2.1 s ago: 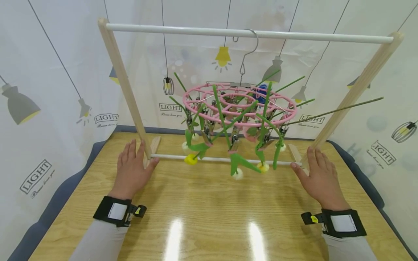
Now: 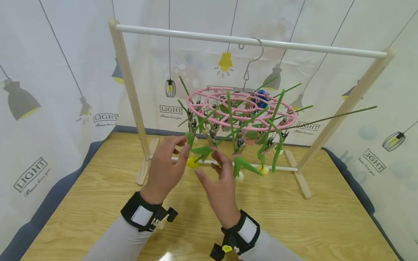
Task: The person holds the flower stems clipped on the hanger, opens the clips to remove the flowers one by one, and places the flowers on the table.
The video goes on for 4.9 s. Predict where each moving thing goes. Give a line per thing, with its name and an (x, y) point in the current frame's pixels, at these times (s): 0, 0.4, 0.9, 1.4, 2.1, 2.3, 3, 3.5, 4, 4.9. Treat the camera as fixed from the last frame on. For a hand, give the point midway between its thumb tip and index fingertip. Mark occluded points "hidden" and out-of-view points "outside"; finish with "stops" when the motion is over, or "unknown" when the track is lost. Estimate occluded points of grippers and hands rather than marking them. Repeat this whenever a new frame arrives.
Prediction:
yellow tulip: (212, 147) (212, 149) (214, 153) (220, 154) (231, 159) (235, 161) (238, 161) (239, 161) (239, 163) (250, 179)
left hand: (190, 142) (192, 144) (197, 147) (209, 147) (227, 143) (232, 144) (236, 148) (235, 148) (232, 147) (236, 147)
right hand: (207, 157) (205, 151) (207, 154) (212, 158) (223, 163) (227, 164) (231, 165) (231, 166) (232, 168) (241, 188)

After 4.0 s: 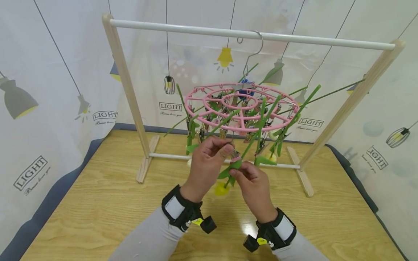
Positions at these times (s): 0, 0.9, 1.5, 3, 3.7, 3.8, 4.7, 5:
yellow tulip: (238, 162) (250, 178) (317, 160) (329, 179) (327, 183) stops
left hand: (231, 145) (235, 145) (234, 144) (235, 145) (235, 145) (235, 145) (240, 145) (236, 147)
right hand: (231, 166) (241, 186) (302, 162) (325, 173) (323, 179) (322, 179) (275, 174) (241, 174)

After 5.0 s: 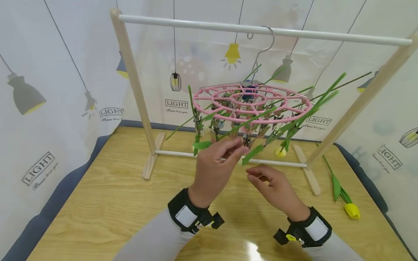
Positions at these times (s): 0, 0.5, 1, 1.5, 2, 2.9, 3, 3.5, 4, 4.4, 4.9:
white tulip: (197, 133) (197, 133) (195, 140) (197, 144) (207, 148) (241, 156) (244, 156) (252, 157) stops
left hand: (244, 146) (199, 137) (188, 136) (188, 131) (199, 134) (236, 140) (239, 140) (247, 143) (246, 145) stops
right hand: (248, 172) (220, 161) (203, 148) (203, 148) (207, 154) (231, 163) (233, 164) (238, 166) stops

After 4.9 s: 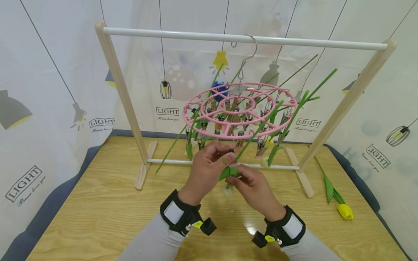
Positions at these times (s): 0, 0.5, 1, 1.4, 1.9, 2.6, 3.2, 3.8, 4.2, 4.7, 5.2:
white tulip: (235, 163) (237, 163) (244, 166) (254, 165) (279, 152) hidden (319, 152) (310, 165) (306, 172) (303, 182) (303, 185)
right hand: (228, 174) (229, 175) (235, 181) (244, 179) (269, 170) (308, 157) (324, 158) (318, 170) (314, 176) (312, 182) (312, 184)

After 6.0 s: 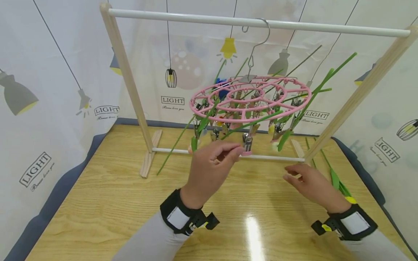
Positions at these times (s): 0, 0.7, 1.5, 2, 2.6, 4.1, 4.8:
white tulip: (221, 138) (211, 146) (207, 150) (216, 151) (228, 150) (229, 153) (239, 158)
left hand: (240, 148) (205, 141) (202, 139) (212, 135) (228, 138) stops
right hand: (280, 170) (212, 155) (204, 155) (212, 158) (220, 161) (224, 163) (232, 169)

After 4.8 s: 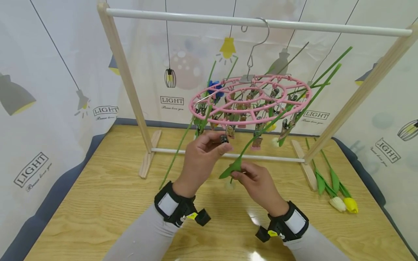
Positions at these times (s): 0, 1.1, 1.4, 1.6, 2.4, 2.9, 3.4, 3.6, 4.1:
white tulip: (239, 159) (289, 156) (303, 152) (305, 153) (311, 158) (306, 164) (304, 165) (304, 165) (304, 162)
left hand: (228, 140) (226, 139) (226, 140) (226, 140) (227, 140) (227, 140) (229, 141) (232, 144) (236, 150)
right hand: (232, 170) (276, 166) (290, 163) (296, 164) (305, 166) (304, 166) (303, 167) (303, 167) (283, 167)

